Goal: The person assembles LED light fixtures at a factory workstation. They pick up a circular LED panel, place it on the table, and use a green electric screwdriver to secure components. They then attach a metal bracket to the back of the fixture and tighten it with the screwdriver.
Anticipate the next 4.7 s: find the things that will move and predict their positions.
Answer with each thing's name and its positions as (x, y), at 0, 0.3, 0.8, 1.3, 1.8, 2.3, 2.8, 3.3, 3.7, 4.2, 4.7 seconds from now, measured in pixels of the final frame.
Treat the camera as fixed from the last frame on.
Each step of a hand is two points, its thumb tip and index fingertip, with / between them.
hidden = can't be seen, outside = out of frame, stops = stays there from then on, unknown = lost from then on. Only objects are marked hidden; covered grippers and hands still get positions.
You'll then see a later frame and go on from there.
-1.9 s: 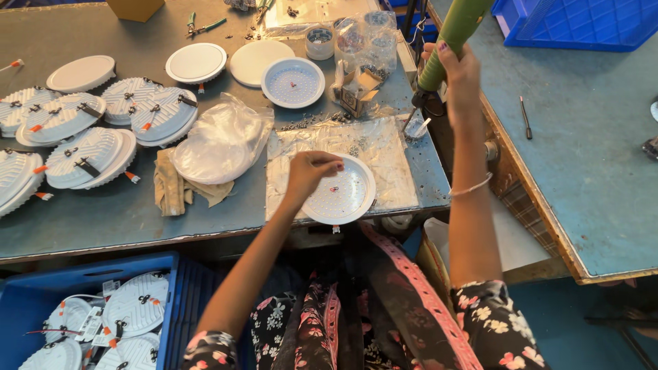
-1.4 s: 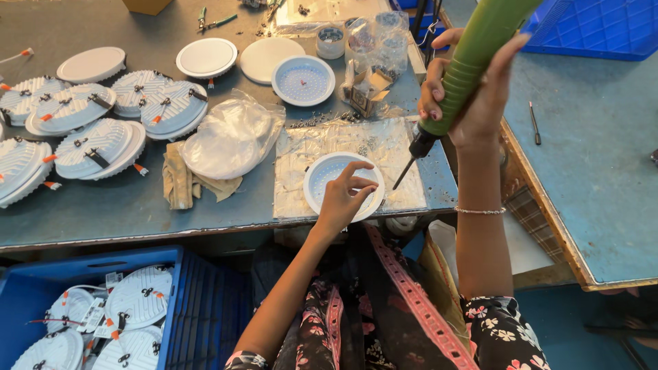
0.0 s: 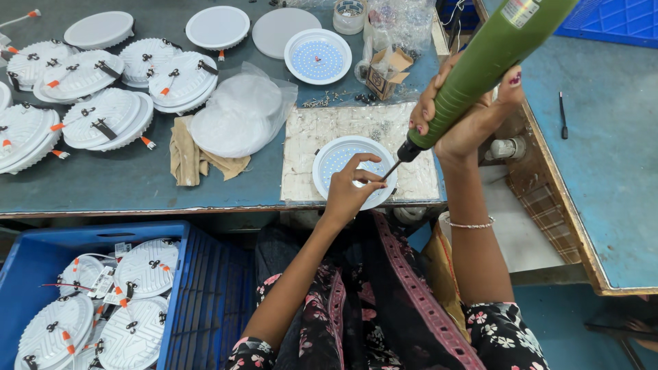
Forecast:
green electric screwdriver: (481, 67) (450, 61) (428, 64) (426, 65) (424, 63) (451, 60) (461, 72) (480, 86) (486, 85) (487, 85) (482, 89)
left hand: (384, 184)/(378, 160) (370, 173)/(370, 151) (365, 180)/(370, 159) (365, 180)/(369, 159) (359, 170)/(360, 160) (314, 105)/(314, 106) (327, 112)/(322, 103) (350, 163)/(344, 161) (352, 166)/(346, 162) (355, 166)/(348, 160) (355, 192)/(358, 159)
right hand: (527, 83)/(441, 88) (482, 73)/(422, 83) (450, 67)/(406, 80) (447, 76)/(401, 86) (446, 72)/(402, 82) (480, 79)/(423, 84) (504, 90)/(438, 85) (542, 104)/(449, 89) (531, 115)/(444, 95) (534, 120)/(445, 94) (537, 114)/(452, 97)

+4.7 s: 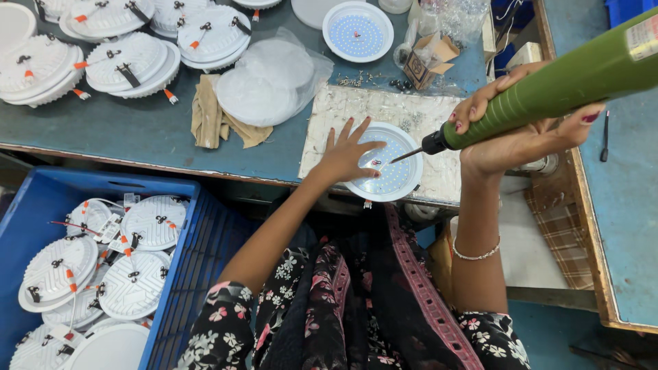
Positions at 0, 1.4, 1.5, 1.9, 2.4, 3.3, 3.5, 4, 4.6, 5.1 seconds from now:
green electric screwdriver: (550, 90) (498, 110) (491, 109) (474, 112) (466, 122) (541, 80) (534, 83) (539, 89) (523, 84) (529, 63)
left hand: (375, 181)/(383, 147) (394, 174)/(394, 153) (394, 174)/(393, 154) (394, 174)/(392, 153) (396, 172)/(394, 151) (351, 85)/(356, 82) (353, 82)/(356, 83) (354, 68)/(356, 66) (370, 142)/(376, 136) (371, 154)/(386, 147)
right hand: (611, 127)/(511, 95) (512, 133)/(460, 117) (503, 132)/(454, 116) (486, 137)/(440, 122) (472, 136)/(435, 129) (578, 103)/(496, 99) (574, 104)/(490, 101) (575, 109)/(490, 108) (566, 109)/(475, 105) (591, 95)/(494, 74)

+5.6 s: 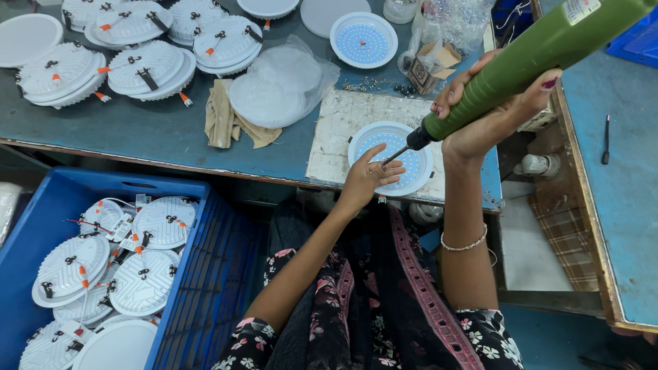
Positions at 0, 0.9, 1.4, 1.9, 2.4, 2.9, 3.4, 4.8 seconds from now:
green electric screwdriver: (519, 64) (515, 68) (483, 66) (420, 67) (407, 67) (400, 68) (395, 68) (454, 61)
left hand: (382, 164)/(383, 145) (391, 173)/(392, 144) (339, 146)/(333, 154) (353, 146)/(356, 167) (354, 148)/(358, 166) (354, 148)/(359, 165) (352, 147)/(358, 166) (330, 150)/(336, 137)
right hand: (558, 92)/(476, 79) (551, 91)/(470, 86) (512, 85)/(448, 80) (438, 80)/(399, 81) (422, 77)/(387, 81) (416, 75)/(382, 81) (408, 81)/(375, 88) (483, 75)/(424, 77)

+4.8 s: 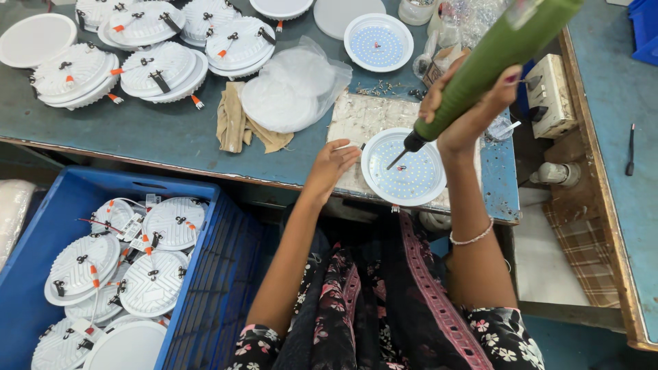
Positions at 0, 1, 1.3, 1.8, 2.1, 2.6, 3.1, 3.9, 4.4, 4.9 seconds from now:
green electric screwdriver: (481, 70) (543, 80) (545, 82) (542, 85) (537, 85) (526, 74) (466, 33) (458, 37) (446, 39) (449, 40)
left hand: (342, 155)/(349, 141) (380, 156)/(382, 142) (384, 166)/(382, 137) (387, 177)/(396, 132) (391, 179)/(402, 133) (399, 178)/(392, 126) (373, 153)/(362, 161) stops
right hand: (513, 86)/(447, 84) (578, 117)/(492, 90) (585, 120)/(497, 90) (574, 120)/(491, 95) (568, 126)/(482, 100) (551, 105)/(479, 86) (487, 41)/(441, 50) (476, 45)/(434, 52) (462, 45)/(424, 52) (467, 44)/(426, 52)

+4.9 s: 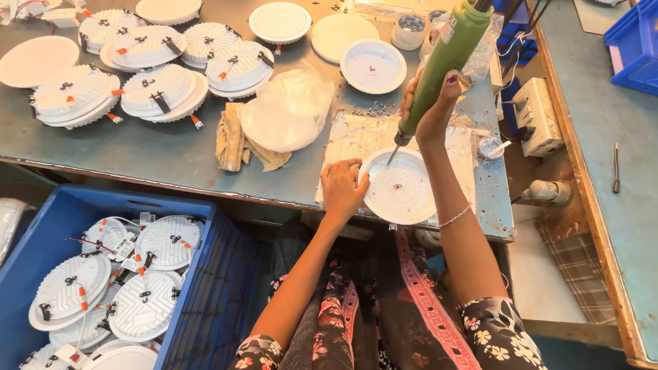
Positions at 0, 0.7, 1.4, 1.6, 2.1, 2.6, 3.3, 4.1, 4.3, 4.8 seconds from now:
green electric screwdriver: (440, 72) (447, 69) (512, 94) (509, 94) (494, 94) (533, 117) (510, 150) (483, 134) (456, 124) (452, 121)
right hand: (457, 76)/(419, 82) (464, 79)/(422, 86) (528, 113)/(479, 107) (525, 111)/(477, 105) (458, 102)/(465, 103) (487, 123)/(493, 128) (461, 155)/(464, 158) (440, 137)/(449, 135) (412, 133)/(423, 130) (408, 131)/(418, 129)

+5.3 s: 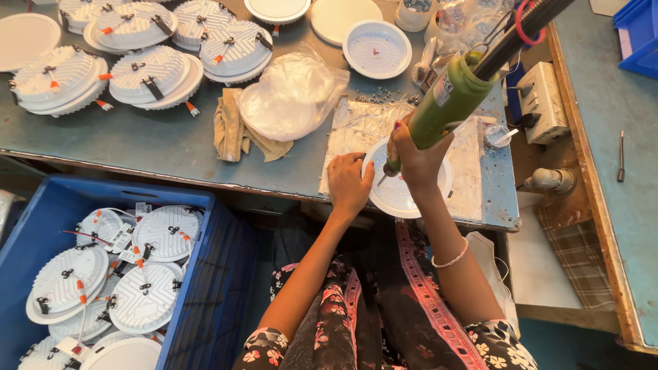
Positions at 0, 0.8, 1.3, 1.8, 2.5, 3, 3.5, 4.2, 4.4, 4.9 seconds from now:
green electric screwdriver: (437, 111) (657, 114) (593, 74) stops
beige cloth rag: (239, 129) (239, 129) (242, 135) (246, 134) (211, 165) (411, 199) (417, 154) (388, 191) (378, 198) (423, 178)
left hand: (372, 165)/(365, 165) (369, 164)/(359, 154) (256, 148)/(216, 119) (239, 146)/(224, 128) (192, 177)/(201, 157) (367, 236)/(388, 214) (377, 154)/(367, 152) (372, 150)/(371, 147) (377, 152)/(376, 148) (383, 162)/(380, 152)
right hand: (397, 124)/(404, 126) (581, 80)/(583, 81) (535, 218)/(543, 208) (423, 203)/(428, 201) (410, 225)/(433, 195) (420, 216)/(423, 205) (411, 168)/(422, 158) (386, 200)/(386, 179) (378, 209)/(377, 175) (425, 192)/(422, 169)

